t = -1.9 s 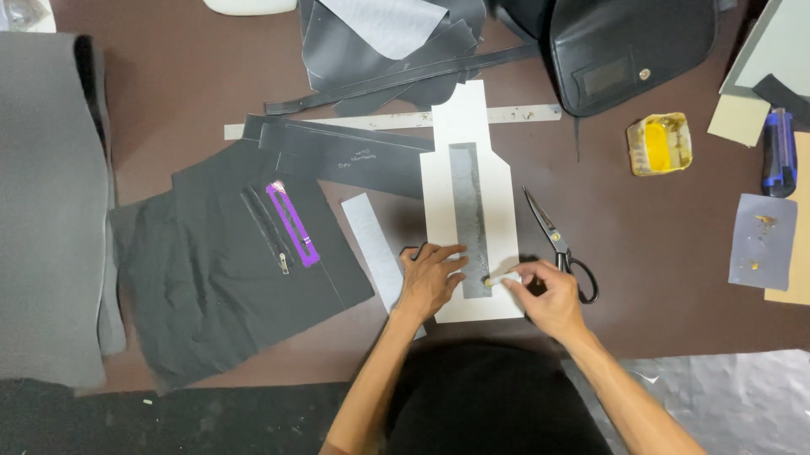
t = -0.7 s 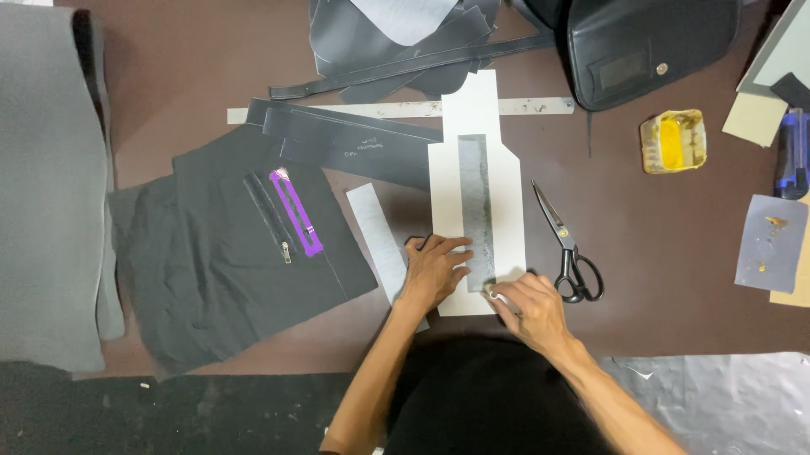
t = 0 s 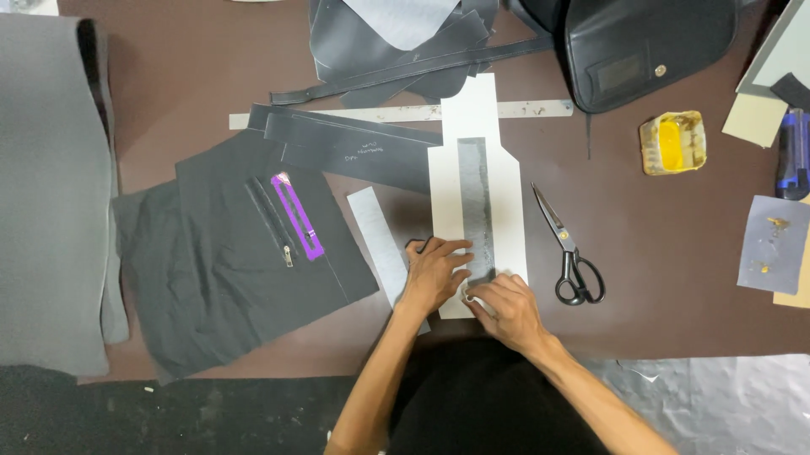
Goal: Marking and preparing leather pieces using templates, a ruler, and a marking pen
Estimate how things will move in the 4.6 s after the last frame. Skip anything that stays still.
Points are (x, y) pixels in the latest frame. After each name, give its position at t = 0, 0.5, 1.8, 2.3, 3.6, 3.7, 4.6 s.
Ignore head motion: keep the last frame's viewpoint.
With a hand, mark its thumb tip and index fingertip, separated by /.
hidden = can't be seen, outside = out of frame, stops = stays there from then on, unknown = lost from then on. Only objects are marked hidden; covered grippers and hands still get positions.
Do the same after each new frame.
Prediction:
small white glue brush: (475, 300) (503, 295) (487, 291) (475, 291) (687, 133) (688, 133) (502, 289)
right hand: (470, 298)/(469, 295) (502, 297)/(504, 293) (480, 292)/(483, 289) (472, 293)/(475, 289) (692, 132)/(699, 127) (695, 132)/(699, 125) (498, 292)/(504, 283)

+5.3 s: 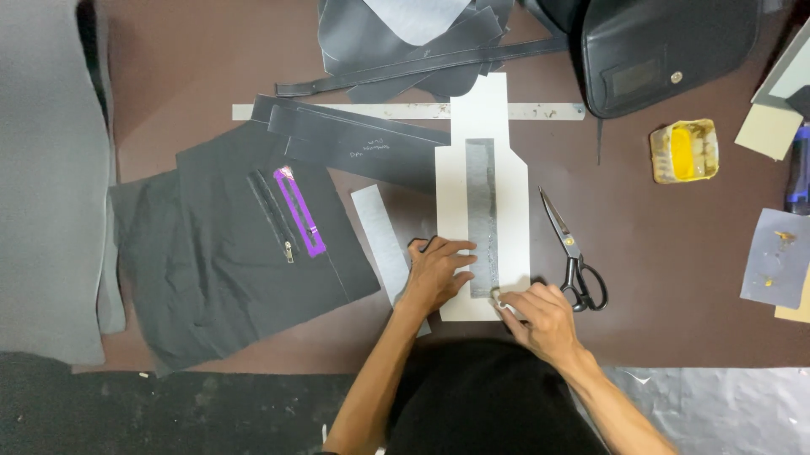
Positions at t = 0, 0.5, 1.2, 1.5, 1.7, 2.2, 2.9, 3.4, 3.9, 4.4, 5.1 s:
small white glue brush: (501, 303) (497, 302) (479, 297) (509, 290) (505, 274) (519, 268) (547, 214) (707, 138) (723, 160) (537, 177) (497, 172)
left hand: (469, 277)/(475, 261) (469, 276)/(475, 261) (469, 276)/(475, 260) (469, 276)/(475, 261) (470, 276)/(475, 261) (470, 275)/(475, 260) (473, 273)/(477, 259) (471, 219)/(475, 206) (467, 223)/(473, 203) (470, 224)/(475, 194) (470, 223)/(474, 193)
right hand: (500, 305)/(500, 303) (498, 306)/(498, 302) (477, 298)/(476, 295) (510, 292)/(512, 288) (503, 276)/(507, 272) (527, 273)/(534, 267) (555, 217)/(563, 211) (715, 136)/(724, 133) (736, 152)/(748, 153) (543, 178)/(550, 168) (497, 178)/(502, 170)

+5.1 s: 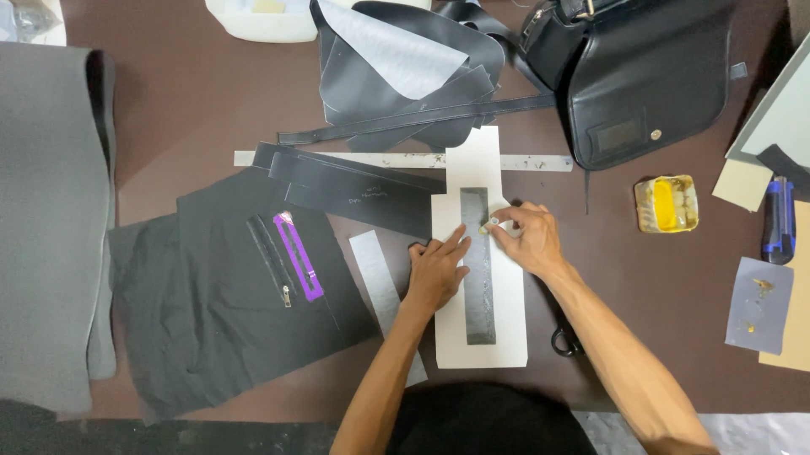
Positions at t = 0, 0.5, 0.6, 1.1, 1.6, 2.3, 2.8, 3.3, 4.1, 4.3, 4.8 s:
small white glue brush: (491, 224) (491, 246) (490, 234) (489, 199) (494, 238) (490, 273) (681, 187) (685, 185) (490, 185) (471, 188) (474, 184)
right hand: (491, 230)/(496, 223) (488, 251)/(492, 245) (489, 239)/(492, 234) (487, 203)/(490, 196) (492, 244)/(493, 237) (492, 277)/(491, 272) (690, 183)/(702, 183) (698, 186)/(708, 185) (485, 192)/(491, 186) (466, 195)/(469, 187) (470, 188)/(472, 181)

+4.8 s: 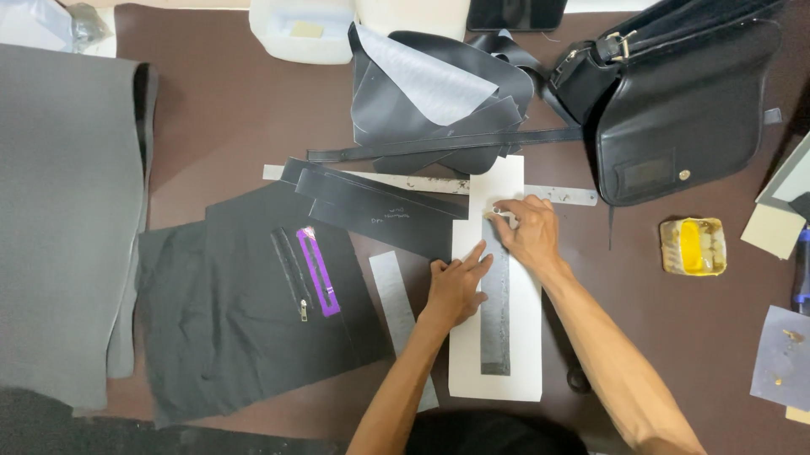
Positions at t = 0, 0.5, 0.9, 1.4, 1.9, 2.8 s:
small white glue brush: (499, 212) (494, 217) (501, 214) (498, 216) (515, 219) (565, 316)
right hand: (494, 216)/(496, 210) (488, 220)/(492, 215) (498, 217)/(500, 213) (495, 221)/(499, 215) (513, 222)/(517, 217) (581, 320)/(579, 312)

